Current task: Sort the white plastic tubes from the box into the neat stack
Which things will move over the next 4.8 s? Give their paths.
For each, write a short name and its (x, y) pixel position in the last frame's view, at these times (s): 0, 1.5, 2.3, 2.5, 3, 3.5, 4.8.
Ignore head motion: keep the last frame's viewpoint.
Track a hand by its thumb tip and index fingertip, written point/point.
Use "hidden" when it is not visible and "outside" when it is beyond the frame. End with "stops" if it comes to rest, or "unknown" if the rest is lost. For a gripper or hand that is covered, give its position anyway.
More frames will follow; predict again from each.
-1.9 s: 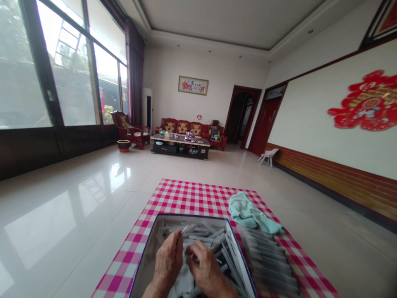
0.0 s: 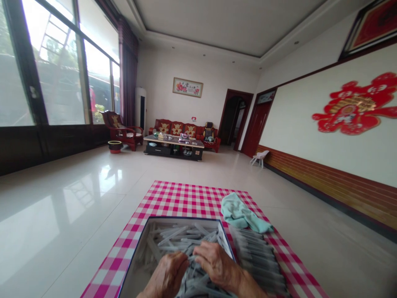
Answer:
translucent white plastic pen tube: (191, 258) (252, 227) (257, 255) hidden hidden hidden hidden
left hand: (187, 262)/(187, 271) (184, 254)/(186, 242) (182, 253)/(186, 249) (181, 253)/(185, 250) (182, 262)/(183, 273) (177, 274)/(188, 267) (182, 265)/(186, 257)
right hand: (198, 256)/(194, 265) (249, 231)/(244, 224) (260, 264)/(253, 263) (259, 262)/(252, 260) (218, 272)/(212, 272) (219, 275)/(212, 275) (207, 255)/(202, 254)

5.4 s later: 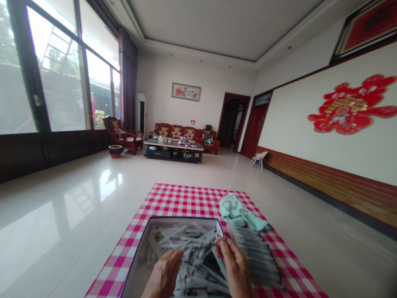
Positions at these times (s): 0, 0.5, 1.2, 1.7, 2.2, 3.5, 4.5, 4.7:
translucent white plastic pen tube: (185, 249) (191, 253) (180, 250) (180, 250) (181, 251) (185, 260) (185, 263) (184, 265)
left hand: (180, 261)/(184, 252) (182, 265)/(189, 258) (179, 258)/(184, 251) (179, 257)/(185, 251) (181, 260)/(185, 254) (183, 267)/(189, 265) stops
right hand: (222, 241)/(219, 239) (214, 236)/(217, 231) (196, 262)/(189, 262) (197, 293)/(191, 293) (198, 273)/(192, 270) (195, 263)/(192, 262) (195, 256)/(197, 272) (196, 263)/(194, 267)

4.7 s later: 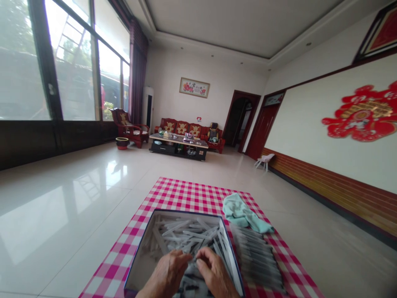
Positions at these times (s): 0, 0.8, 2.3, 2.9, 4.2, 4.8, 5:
translucent white plastic pen tube: (187, 258) (190, 258) (167, 241) (168, 234) (189, 255) (191, 259) (192, 258)
left hand: (187, 261)/(193, 261) (186, 262)/(192, 267) (172, 235)/(172, 235) (173, 235)/(173, 236) (183, 258)/(184, 270) (183, 261)/(182, 271) (181, 261)/(184, 269)
right hand: (199, 258)/(197, 262) (198, 253)/(201, 272) (196, 261)/(189, 263) (180, 260)/(174, 261) (199, 253)/(194, 248) (197, 254)/(197, 267) (198, 253)/(197, 265)

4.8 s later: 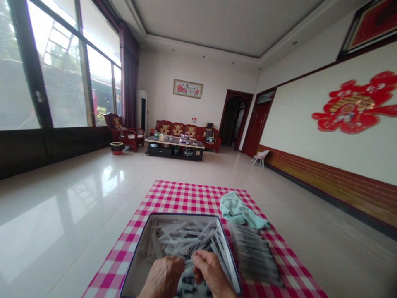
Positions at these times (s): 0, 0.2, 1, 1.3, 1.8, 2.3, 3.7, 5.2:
translucent white plastic pen tube: (188, 261) (189, 260) (196, 250) (199, 243) (244, 220) (250, 242) hidden hidden
left hand: (180, 263)/(180, 274) (178, 264)/(181, 271) (183, 258)/(190, 252) (183, 257)/(191, 239) (187, 255)/(188, 234) (179, 247)/(182, 232) (187, 259)/(192, 259) (184, 253)/(189, 247)
right hand: (193, 256)/(193, 269) (194, 255)/(193, 267) (197, 253)/(196, 244) (192, 252)/(189, 254) (244, 222)/(241, 217) (255, 253)/(245, 247) (199, 260)/(193, 259) (206, 239)/(204, 240)

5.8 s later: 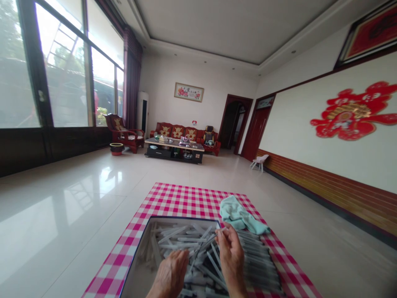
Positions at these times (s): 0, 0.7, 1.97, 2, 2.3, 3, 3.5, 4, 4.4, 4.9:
translucent white plastic pen tube: (189, 253) (186, 248) (168, 247) (168, 247) (178, 250) (186, 257) (188, 258) stops
left hand: (185, 261)/(189, 252) (183, 254)/(187, 246) (168, 251)/(172, 247) (168, 251)/(173, 247) (175, 255)/(178, 250) (182, 261)/(187, 257) (182, 262)/(189, 259) (182, 263)/(187, 265) (183, 263)/(188, 265) (183, 264)/(187, 271)
right hand: (221, 230)/(223, 223) (195, 240)/(195, 243) (178, 288)/(171, 282) (178, 287)/(172, 280) (187, 263)/(184, 265) (196, 257)/(193, 255) (196, 259)/(193, 257) (195, 258)/(192, 262) (194, 253)/(193, 265) (194, 252)/(194, 271)

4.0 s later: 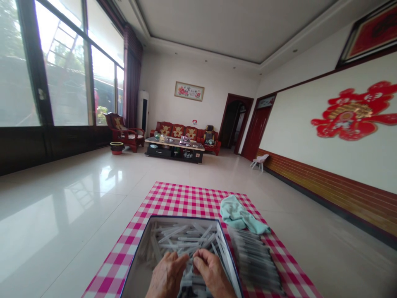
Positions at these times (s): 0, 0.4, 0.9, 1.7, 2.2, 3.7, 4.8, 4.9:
left hand: (182, 262)/(188, 264) (183, 263)/(188, 265) (183, 264)/(187, 270) (185, 264)/(184, 277) (185, 262)/(187, 266) (184, 264)/(189, 267) (184, 265)/(184, 278) (184, 266)/(185, 278)
right hand: (195, 257)/(193, 261) (195, 253)/(194, 264) (195, 252)/(194, 271) (196, 252)/(194, 269) (201, 252)/(197, 266) (201, 251)/(196, 271) (196, 256)/(197, 275) (196, 256)/(197, 276)

